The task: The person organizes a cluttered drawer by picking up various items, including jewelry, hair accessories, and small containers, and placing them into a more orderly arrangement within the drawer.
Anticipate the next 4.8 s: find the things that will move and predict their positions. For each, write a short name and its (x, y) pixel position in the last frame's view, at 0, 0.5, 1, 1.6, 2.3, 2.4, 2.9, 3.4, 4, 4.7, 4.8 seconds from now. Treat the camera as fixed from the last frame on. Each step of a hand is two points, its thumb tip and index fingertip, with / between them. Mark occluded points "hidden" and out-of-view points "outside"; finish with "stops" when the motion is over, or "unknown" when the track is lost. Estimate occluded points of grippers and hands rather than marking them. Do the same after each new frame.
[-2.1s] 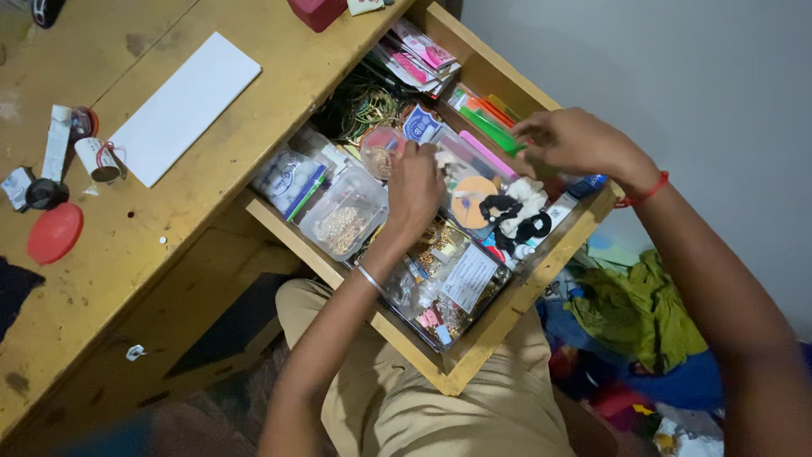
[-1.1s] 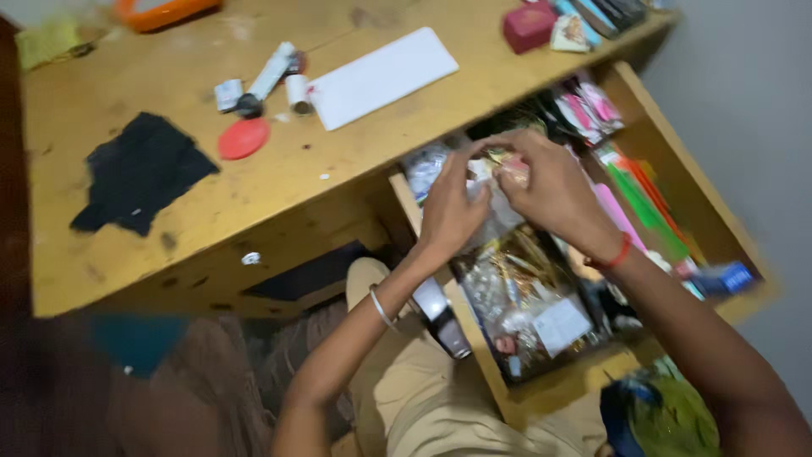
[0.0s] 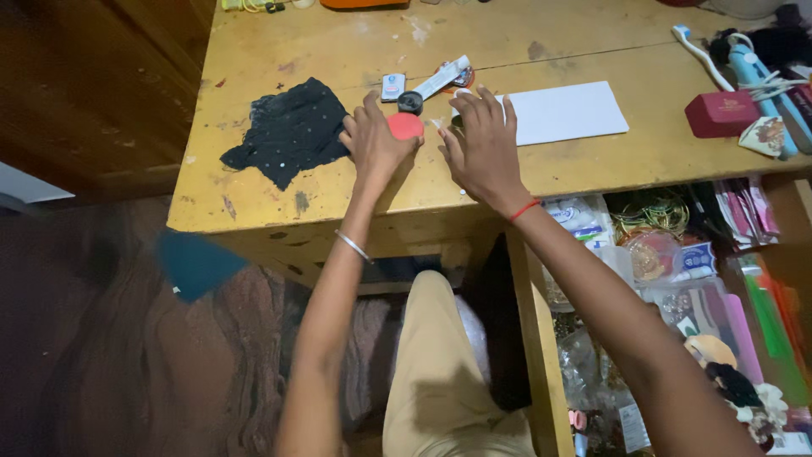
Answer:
round red lid: (405, 126) (376, 114) hidden hidden (401, 150) (400, 149) (390, 140) (546, 223) (611, 356) (612, 378) (616, 380)
small white and blue container: (393, 86) (393, 86) (394, 81) (412, 85) (412, 95) (411, 94) (392, 78) (598, 162) (673, 324) (674, 363) (679, 364)
white ointment tube: (441, 77) (441, 77) (441, 77) (439, 95) (440, 107) (440, 105) (484, 59) (725, 234) (786, 365) (779, 361) (777, 361)
orange bangles with small colorful packet: (458, 76) (458, 76) (458, 76) (442, 75) (444, 83) (442, 84) (491, 78) (716, 260) (751, 385) (755, 389) (755, 392)
left hand: (415, 138)/(376, 94) (366, 90)/(372, 94) (400, 84)/(383, 73) (421, 102)/(400, 74) (427, 108)/(409, 82) (430, 105)/(408, 83) (411, 90)/(392, 69) (593, 186)/(611, 151) (689, 347)/(682, 321) (691, 397)/(678, 358) (695, 398)/(680, 360)
right hand: (443, 136)/(455, 103) (471, 115)/(479, 95) (480, 107)/(485, 92) (444, 88)/(445, 51) (442, 105)/(451, 76) (439, 102)/(444, 73) (492, 50)/(483, 55) (746, 250)/(718, 221) (768, 378)/(749, 370) (771, 372)/(751, 375) (769, 376)/(750, 377)

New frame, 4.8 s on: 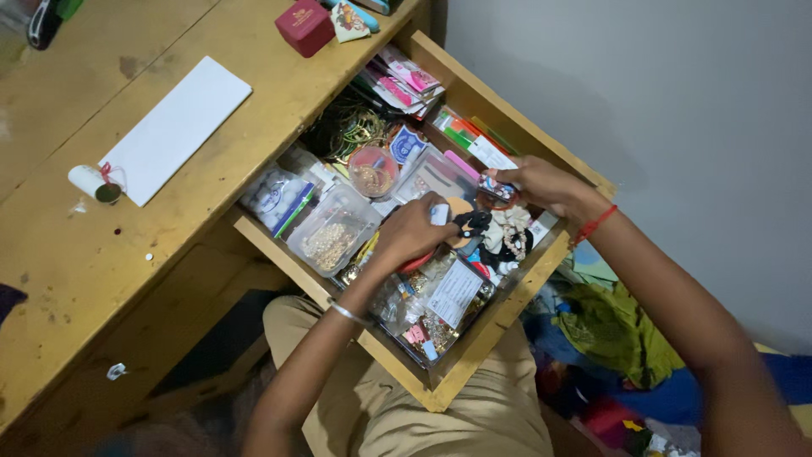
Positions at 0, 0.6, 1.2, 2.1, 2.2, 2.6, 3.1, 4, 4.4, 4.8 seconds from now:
round red lid: (416, 261) (364, 227) (348, 206) (342, 161) (339, 163) (337, 202) (411, 280) (447, 280) (471, 257) (472, 245)
small round black jar: hidden (384, 204) (365, 183) (349, 178) (348, 178) (341, 176) (429, 264) (468, 269) (489, 244) (491, 241)
small white and blue container: (439, 215) hidden hidden hidden hidden hidden (430, 224) (477, 232) (480, 204) (488, 203)
white ointment tube: (492, 156) (411, 103) (420, 131) (372, 67) (369, 69) (414, 104) (525, 197) (524, 255) stops
orange bangles with small colorful packet: (497, 189) (407, 151) (398, 147) (363, 112) (362, 113) (375, 126) stops
left hand: (456, 233)/(441, 209) (393, 181)/(399, 159) (370, 148)/(377, 146) (329, 112)/(335, 120) (327, 113)/(334, 121) (331, 148)/(342, 156) (441, 233)/(440, 231) (490, 246)/(494, 228) (494, 207)/(481, 197) (497, 190)/(491, 193)
right hand: (491, 172)/(488, 181) (403, 112)/(395, 128) (409, 130)/(390, 129) (369, 97)/(362, 79) (368, 95)/(362, 79) (414, 118)/(417, 94) (525, 204)/(515, 199) (552, 248)/(516, 240) (515, 244)/(502, 208) (505, 246)/(503, 187)

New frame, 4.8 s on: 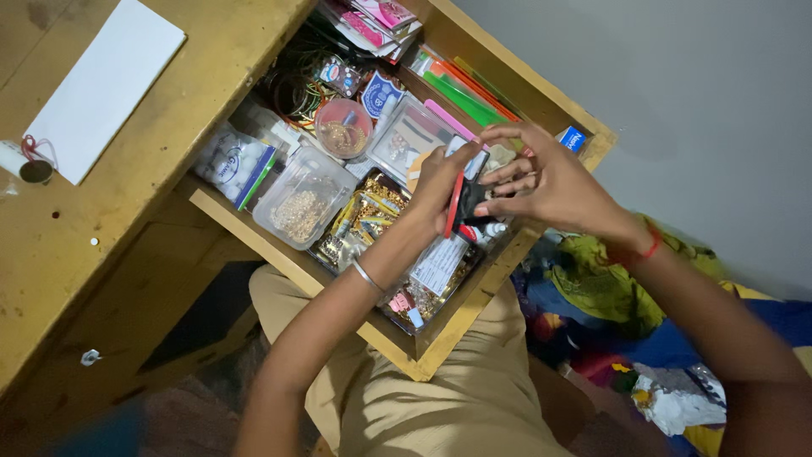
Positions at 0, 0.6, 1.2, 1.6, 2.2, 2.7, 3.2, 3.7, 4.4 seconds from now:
round red lid: (453, 204) (445, 203) (440, 208) (419, 207) (408, 191) (412, 178) (428, 86) (453, 68) (438, 61)
small round black jar: (472, 201) (533, 122) hidden hidden hidden hidden hidden hidden hidden
small white and blue container: (468, 157) (454, 155) (471, 162) (464, 106) (418, 54) stops
left hand: (477, 142)/(474, 146) (462, 134)/(447, 154) (460, 147)/(467, 153) (419, 150)/(423, 160) (392, 133)/(401, 152) (378, 125)/(382, 133) (408, 95)/(412, 94) (444, 91)/(450, 87) (428, 98)/(433, 86)
right hand: (483, 207)/(482, 139) (536, 121)/(540, 108) (502, 147)/(502, 139) (492, 106)/(477, 83) (426, 68)/(430, 48) (419, 97)/(420, 94) (451, 93)/(455, 76) (473, 84)/(466, 68) (470, 82)/(457, 69)

